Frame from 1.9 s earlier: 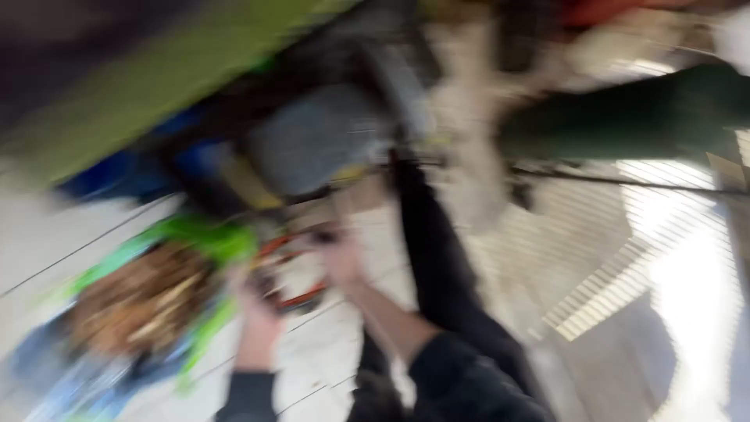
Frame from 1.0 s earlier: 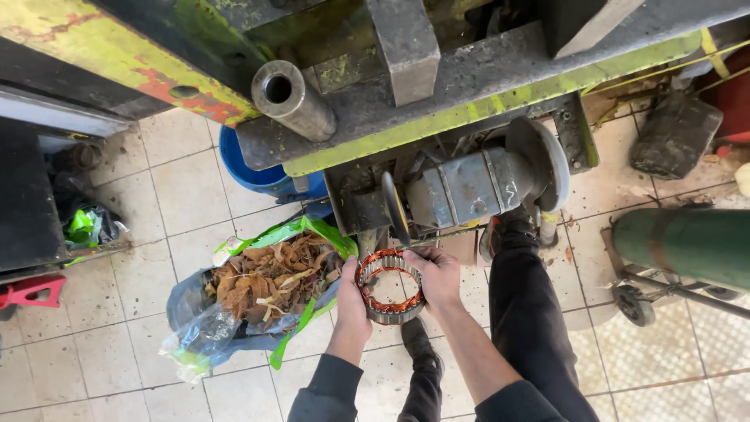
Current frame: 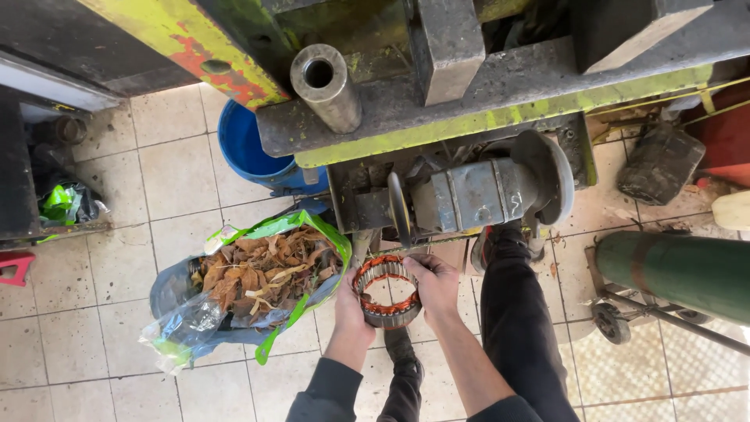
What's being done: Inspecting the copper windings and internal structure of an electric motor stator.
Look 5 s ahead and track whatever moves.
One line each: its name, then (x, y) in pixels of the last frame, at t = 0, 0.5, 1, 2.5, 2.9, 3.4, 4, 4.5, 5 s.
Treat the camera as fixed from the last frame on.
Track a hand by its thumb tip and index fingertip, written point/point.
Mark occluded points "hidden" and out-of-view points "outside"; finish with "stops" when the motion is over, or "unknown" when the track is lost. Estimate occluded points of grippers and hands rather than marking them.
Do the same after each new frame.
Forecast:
ring-shaped stator with copper windings: (388, 290) (387, 284) (386, 284) (389, 284) (389, 285) (393, 306) (415, 323) (416, 291) (413, 291)
left hand: (353, 253)/(364, 270) (354, 239)/(363, 257) (356, 240)/(363, 262) (383, 292)/(375, 275) (383, 295)/(374, 279) (401, 324)/(386, 300) (405, 286)/(412, 281) (406, 283)/(401, 256) (403, 260)/(398, 255)
right hand: (403, 259)/(406, 259) (405, 257)/(410, 261) (405, 259)/(408, 259) (406, 255)/(406, 251) (403, 257)/(403, 253) (404, 284)/(397, 267) (416, 293)/(404, 282) (437, 259)/(429, 269) (432, 270)/(438, 283)

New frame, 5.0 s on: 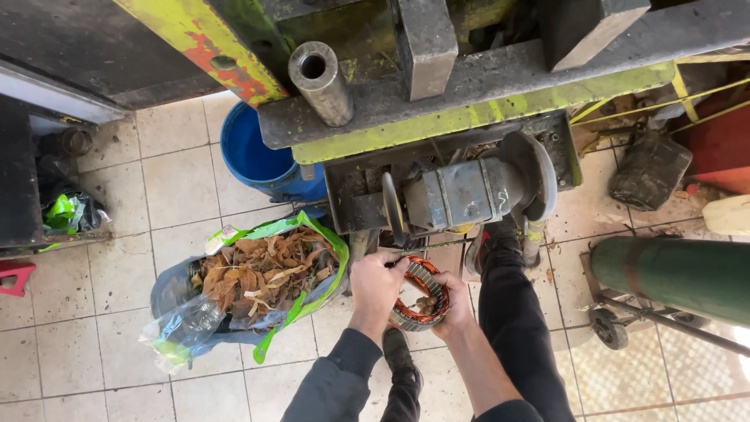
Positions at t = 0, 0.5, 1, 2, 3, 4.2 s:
ring-shaped stator with copper windings: (416, 294) (413, 294) (413, 290) (412, 288) (411, 300) (430, 287)
left hand: (406, 262)/(402, 258) (401, 261)/(397, 256) (401, 258)/(398, 254) (398, 257)/(397, 253) (393, 270)/(395, 258) (410, 268)/(400, 266)
right hand: (435, 274)/(440, 287) (436, 275)/(429, 280) (435, 276)/(421, 274) (433, 272)/(422, 273) (425, 277)/(419, 282) (426, 288)/(446, 259)

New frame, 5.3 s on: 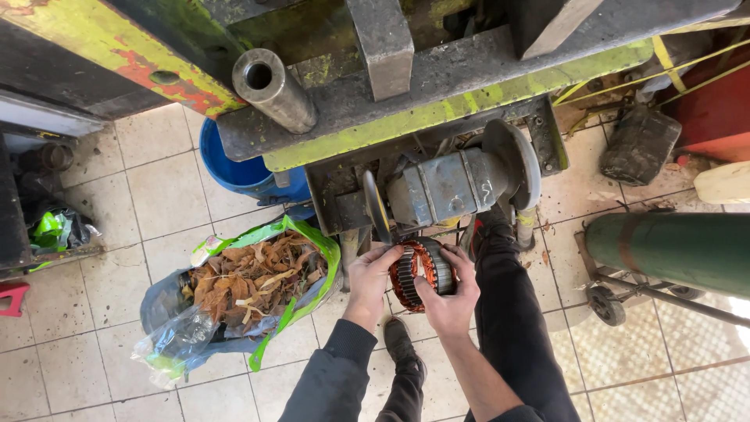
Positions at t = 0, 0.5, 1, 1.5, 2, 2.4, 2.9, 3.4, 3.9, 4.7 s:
ring-shaped stator with copper windings: (421, 274) (422, 274) (416, 292) (372, 313) (385, 258) (353, 309) (390, 313) (395, 325) (389, 323) (369, 301)
left hand: (407, 248)/(400, 250) (408, 249)/(400, 250) (380, 285)/(370, 272) (333, 304)/(355, 299) (369, 238)/(375, 254) (326, 281)/(339, 294) (358, 281)/(364, 305) (365, 287)/(366, 312) (361, 284)/(362, 311) (327, 296)/(348, 287)
right hand: (417, 279)/(442, 251) (417, 278)/(442, 253) (441, 288)/(445, 261) (395, 307)/(405, 300) outside (368, 379)/(369, 381) (411, 285)/(396, 272) (407, 273)/(398, 286) (397, 276)/(389, 283) (390, 268)/(386, 267)

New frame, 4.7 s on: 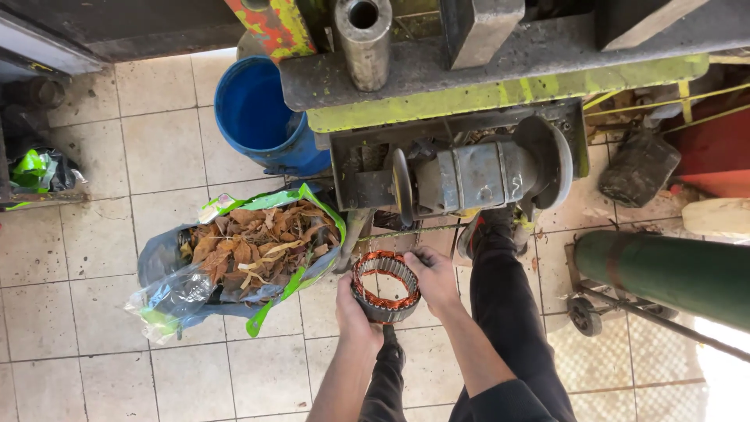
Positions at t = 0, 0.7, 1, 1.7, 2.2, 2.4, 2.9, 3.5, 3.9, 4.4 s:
ring-shaped stator with copper windings: (386, 286) (388, 264) (387, 264) (384, 265) (379, 269) (385, 275) (393, 286) (382, 293) (390, 279) (386, 270)
left hand: (345, 276)/(364, 270) (350, 242)/(359, 249) (349, 240)/(355, 246) (347, 245)/(358, 251) (344, 241)/(357, 251) (353, 262)/(363, 264) (351, 268)/(365, 275) (336, 271)/(349, 291) (357, 264)/(366, 267) (356, 255)/(364, 257)
right hand: (409, 255)/(404, 254) (402, 239)/(410, 238) (400, 238)/(409, 236) (402, 241)/(406, 239) (397, 246)/(401, 243) (405, 252)/(409, 247) (430, 254)/(419, 244) (413, 255)/(402, 252) (406, 252)/(406, 246) (406, 240)/(405, 238)

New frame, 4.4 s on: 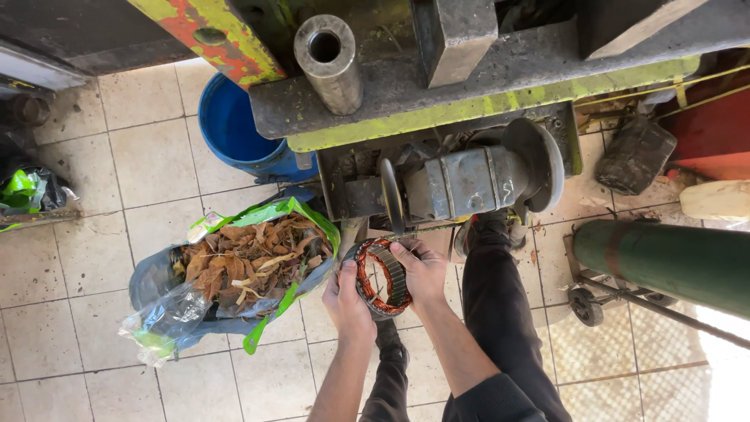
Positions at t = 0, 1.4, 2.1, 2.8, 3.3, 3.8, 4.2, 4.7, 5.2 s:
ring-shaped stator with copper windings: (380, 278) (379, 277) (378, 275) (378, 276) (378, 283) (384, 289) (412, 277) (421, 271) (421, 266)
left hand: (347, 266)/(356, 266) (348, 257)/(354, 262) (352, 256)/(348, 253) (347, 260)/(349, 257) (337, 263)/(351, 282) (334, 275)/(359, 287) (392, 255)/(388, 252) (407, 245)/(407, 254) (412, 237)/(406, 243)
right hand: (398, 246)/(398, 244) (390, 243)/(396, 244) (391, 242)/(396, 242) (391, 243)/(397, 242) (389, 251)/(396, 248) (410, 251)/(394, 259) (423, 238)/(423, 248) (425, 236)/(426, 246) (420, 228)/(422, 240)

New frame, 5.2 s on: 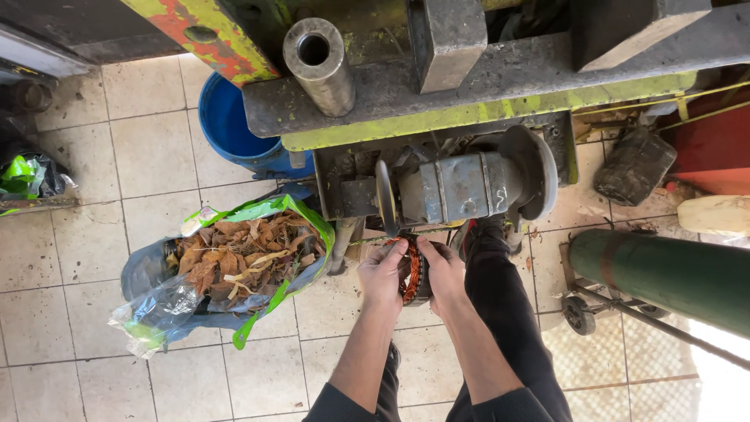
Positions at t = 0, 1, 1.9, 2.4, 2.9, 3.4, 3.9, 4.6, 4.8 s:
ring-shaped stator with copper windings: (414, 270) (412, 270) (410, 268) (410, 269) (409, 268) (401, 276) (381, 281) (364, 281) (360, 283)
left hand: (406, 241)/(400, 246) (403, 241)/(398, 246) (403, 244)/(397, 248) (406, 244)/(399, 249) (406, 244)/(399, 247) (408, 256)/(403, 253) (360, 300)/(349, 306) (346, 296)/(342, 277) (343, 296)/(337, 272)
right hand: (413, 232)/(416, 244) (415, 233)/(414, 245) (416, 235)/(417, 246) (417, 236)/(419, 248) (416, 234)/(417, 247) (420, 241)/(416, 253) (418, 257)/(405, 273) (403, 254)/(391, 250) (391, 260)/(388, 254)

